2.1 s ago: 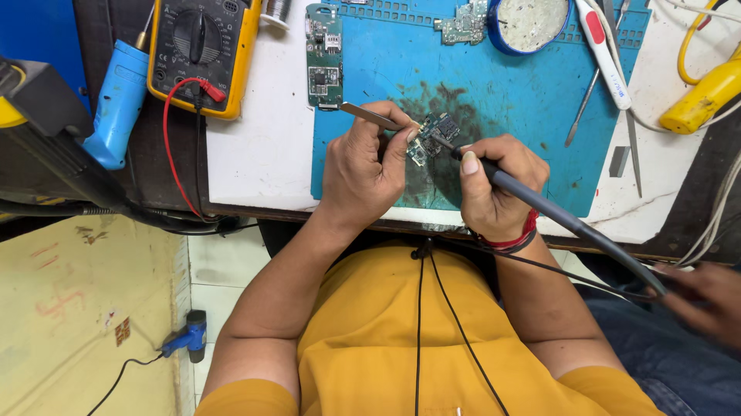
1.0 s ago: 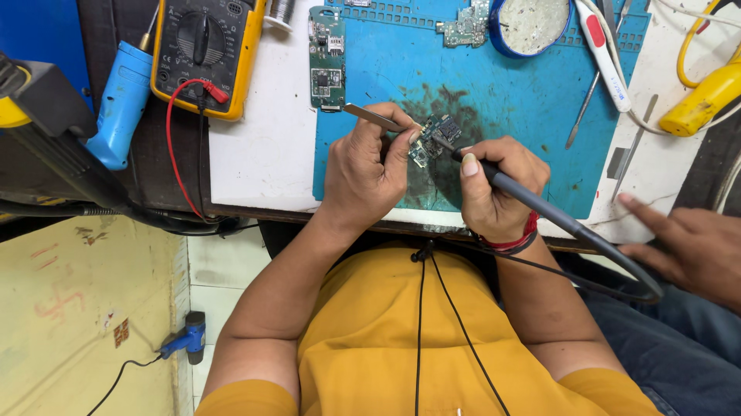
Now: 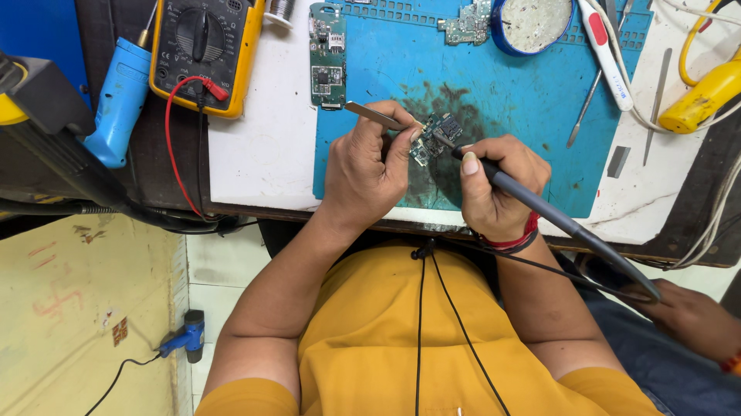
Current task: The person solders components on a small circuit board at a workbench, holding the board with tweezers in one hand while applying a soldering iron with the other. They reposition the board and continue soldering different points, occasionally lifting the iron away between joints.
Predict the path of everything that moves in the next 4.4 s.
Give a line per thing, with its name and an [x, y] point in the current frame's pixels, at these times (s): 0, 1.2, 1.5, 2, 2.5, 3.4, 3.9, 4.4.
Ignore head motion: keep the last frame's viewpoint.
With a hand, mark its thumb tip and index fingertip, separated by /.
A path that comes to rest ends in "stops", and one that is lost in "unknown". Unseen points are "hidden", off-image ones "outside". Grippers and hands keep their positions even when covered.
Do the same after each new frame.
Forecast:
dark grey soldering iron: [520, 191] [519, 192] [519, 193] [513, 187] [452, 163] [511, 197] stops
right hand: [468, 152]/[472, 155] [467, 153]/[472, 156] [468, 154]/[472, 155] [478, 148]/[479, 139] [437, 157]/[436, 122] [472, 158]/[475, 154] [464, 158]/[470, 158] [464, 159]/[470, 159]

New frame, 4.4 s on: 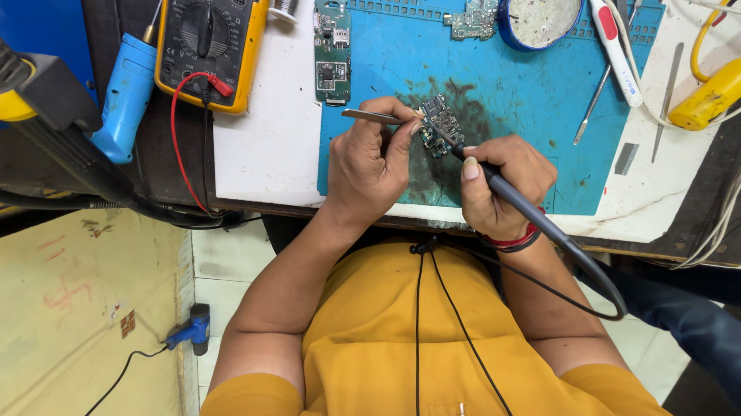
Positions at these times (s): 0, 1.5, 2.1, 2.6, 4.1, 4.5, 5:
dark grey soldering iron: [513, 195] [511, 193] [512, 194] [513, 195] [486, 152] [523, 189] [518, 191]
right hand: [469, 156]/[475, 155] [467, 153]/[473, 151] [468, 153]/[474, 151] [469, 154]/[475, 154] [456, 140]/[494, 100] [476, 150]/[479, 149] [470, 152]/[473, 154]

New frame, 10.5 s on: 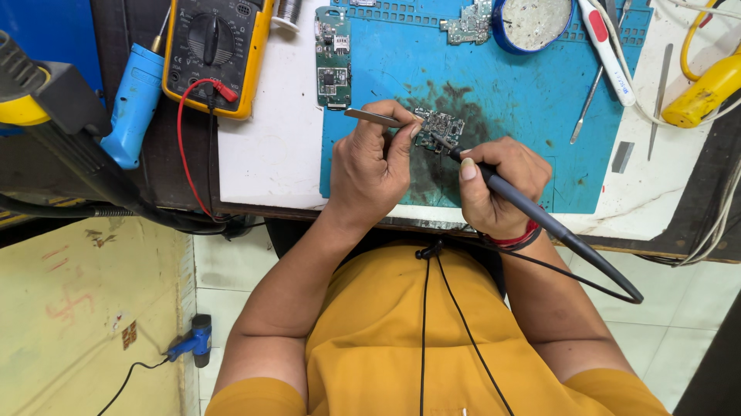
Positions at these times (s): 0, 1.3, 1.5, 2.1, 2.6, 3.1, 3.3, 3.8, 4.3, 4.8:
small green circuit board: [438, 131] [438, 131] [438, 130] [437, 131] [435, 114] [433, 123] [429, 129] stops
dark grey soldering iron: [513, 195] [513, 195] [514, 195] [517, 197] [473, 153] [468, 157] [471, 159] [503, 172] [516, 194] [517, 195]
right hand: [466, 156]/[472, 159] [465, 157]/[471, 161] [467, 155]/[473, 159] [477, 152]/[477, 141] [455, 133]/[464, 106] [459, 138]/[451, 115] [461, 137]/[453, 112] [467, 136]/[487, 102] [472, 159]/[478, 159] [473, 158]/[479, 158]

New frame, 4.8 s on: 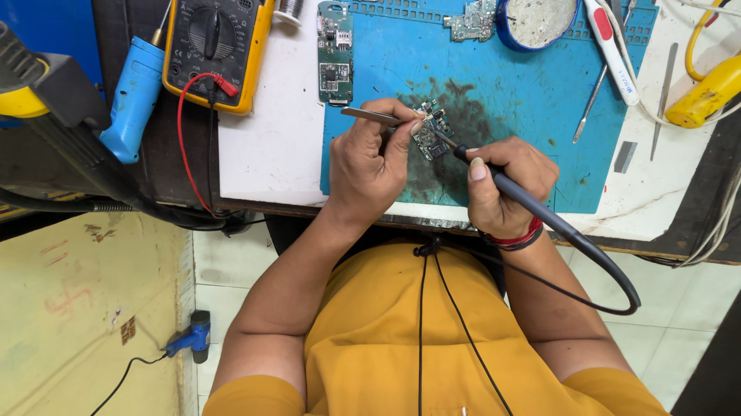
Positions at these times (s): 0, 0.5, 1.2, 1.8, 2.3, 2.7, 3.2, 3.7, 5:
dark grey soldering iron: [519, 194] [515, 193] [513, 194] [516, 194] [516, 195] [515, 195] [517, 195] [518, 196] [486, 158]
right hand: [474, 156]/[481, 157] [472, 157]/[479, 158] [472, 158]/[477, 161] [475, 157]/[480, 160] [474, 159]/[479, 160] [473, 158]/[479, 162] [474, 158]/[479, 159] [474, 159]/[481, 162] [470, 128]/[485, 103]

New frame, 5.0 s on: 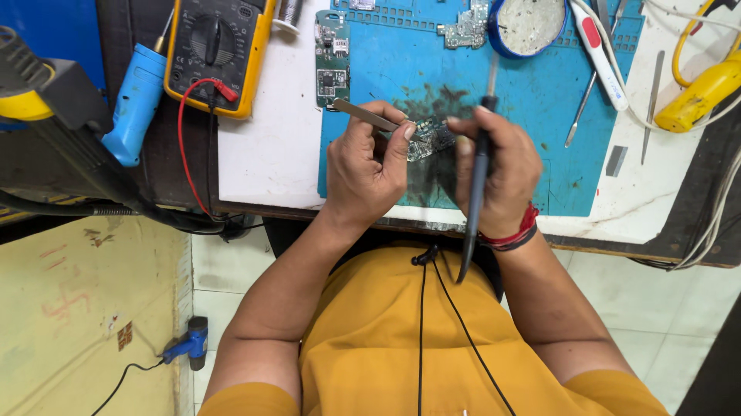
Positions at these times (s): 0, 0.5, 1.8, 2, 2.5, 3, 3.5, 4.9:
dark grey soldering iron: [480, 162] [519, 188] [517, 190] stops
right hand: [465, 133]/[479, 108] [470, 156]/[472, 150] [470, 155]/[471, 151] [470, 157]/[471, 153] stops

